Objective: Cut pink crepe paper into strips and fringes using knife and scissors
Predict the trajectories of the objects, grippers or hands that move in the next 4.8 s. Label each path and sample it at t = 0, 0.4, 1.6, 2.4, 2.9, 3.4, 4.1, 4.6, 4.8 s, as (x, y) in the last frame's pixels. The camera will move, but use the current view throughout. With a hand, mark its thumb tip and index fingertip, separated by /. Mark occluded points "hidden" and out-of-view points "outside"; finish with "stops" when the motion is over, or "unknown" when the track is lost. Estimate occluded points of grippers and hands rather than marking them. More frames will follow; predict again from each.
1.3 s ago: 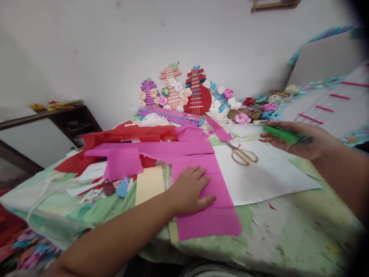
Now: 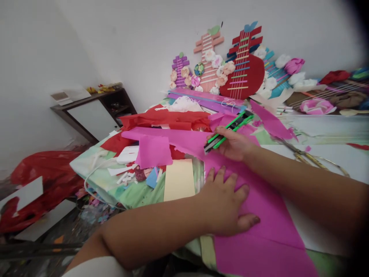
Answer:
green and black utility knife: (229, 131) (227, 136) (238, 138) (234, 140) (237, 139) stops
left hand: (263, 222)/(248, 186) (230, 186)/(215, 179) (213, 182)/(206, 171) (214, 184)/(212, 172) (213, 184)/(214, 174) (212, 184)/(213, 174) (212, 184)/(214, 173) (220, 186)/(214, 174) (219, 187)/(214, 175)
right hand: (215, 131)/(215, 133) (220, 125)/(218, 136) (212, 151)/(210, 152) (210, 157)/(208, 159) stops

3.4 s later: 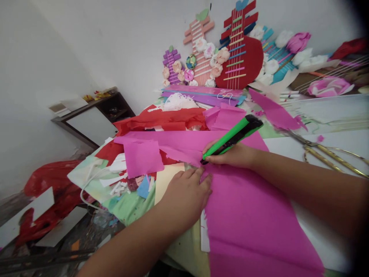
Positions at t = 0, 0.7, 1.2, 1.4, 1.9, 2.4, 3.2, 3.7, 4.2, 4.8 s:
left hand: (209, 189)/(210, 176) (209, 188)/(211, 176) (217, 191)/(211, 177) stops
right hand: (206, 159)/(204, 161) (207, 156)/(205, 158) (206, 160)/(204, 161) (207, 159)/(205, 160) (207, 160)/(206, 162) (208, 161)/(206, 161) (210, 158)/(210, 159) (210, 159)/(209, 159) (212, 159)/(211, 159) (213, 160)/(213, 160)

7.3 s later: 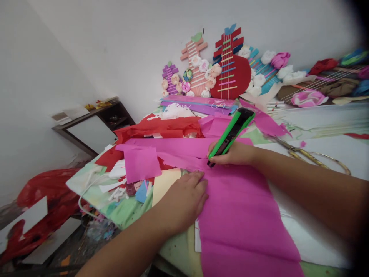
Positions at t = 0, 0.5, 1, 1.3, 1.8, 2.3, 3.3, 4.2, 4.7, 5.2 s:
left hand: (208, 194)/(208, 183) (220, 207)/(214, 181) stops
right hand: (211, 162)/(211, 163) (211, 166)/(211, 167) (214, 163)/(213, 164) (213, 164)/(213, 164) (213, 167)/(214, 167) (214, 165)/(214, 165) (214, 166)/(215, 166) (215, 167)/(217, 167) stops

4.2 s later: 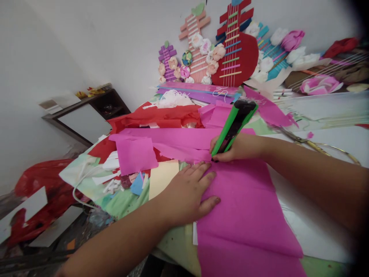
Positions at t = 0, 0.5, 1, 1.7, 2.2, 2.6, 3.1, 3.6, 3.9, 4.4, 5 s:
green and black utility knife: (233, 129) (236, 126) (233, 128) (237, 124) (235, 123) (227, 128) (220, 124) (229, 123) (221, 129) (232, 123) (224, 127)
left hand: (218, 200)/(214, 174) (218, 200)/(215, 173) (218, 200)/(214, 174) (217, 200)/(214, 173) (218, 199)/(215, 173) (219, 199)/(216, 174) (219, 199)/(218, 178) (219, 199)/(222, 171) stops

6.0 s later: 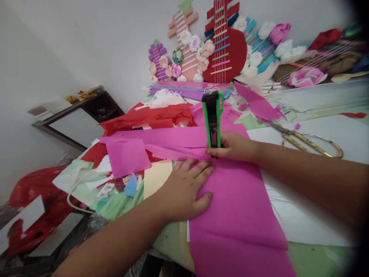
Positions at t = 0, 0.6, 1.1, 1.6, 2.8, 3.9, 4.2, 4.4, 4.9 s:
green and black utility knife: (213, 123) (214, 121) (206, 129) (230, 109) (247, 124) (249, 119) (244, 123) stops
right hand: (206, 153)/(214, 155) (208, 151)/(216, 153) (207, 154)/(216, 154) (210, 142)/(214, 144) (219, 154)/(221, 153) (221, 151)/(224, 152) (221, 154)/(225, 154) stops

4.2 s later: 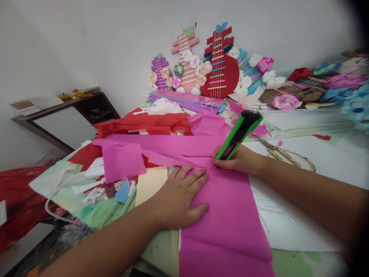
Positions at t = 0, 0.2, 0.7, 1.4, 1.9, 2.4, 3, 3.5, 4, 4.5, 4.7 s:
green and black utility knife: (236, 137) (236, 137) (237, 136) (238, 131) (241, 130) (249, 130) (252, 137) (256, 136) (249, 141) (252, 138) (248, 137)
left hand: (207, 206)/(209, 177) (207, 207)/(208, 176) (207, 206)/(209, 176) (221, 270)/(231, 221) unknown
right hand: (215, 163)/(218, 164) (215, 164)/(218, 164) (215, 164)/(220, 164) (218, 155)/(219, 156) (213, 148)/(212, 147) (222, 153)/(223, 153) (223, 158)/(224, 159) (226, 160)/(225, 160) (223, 166)/(223, 165) stops

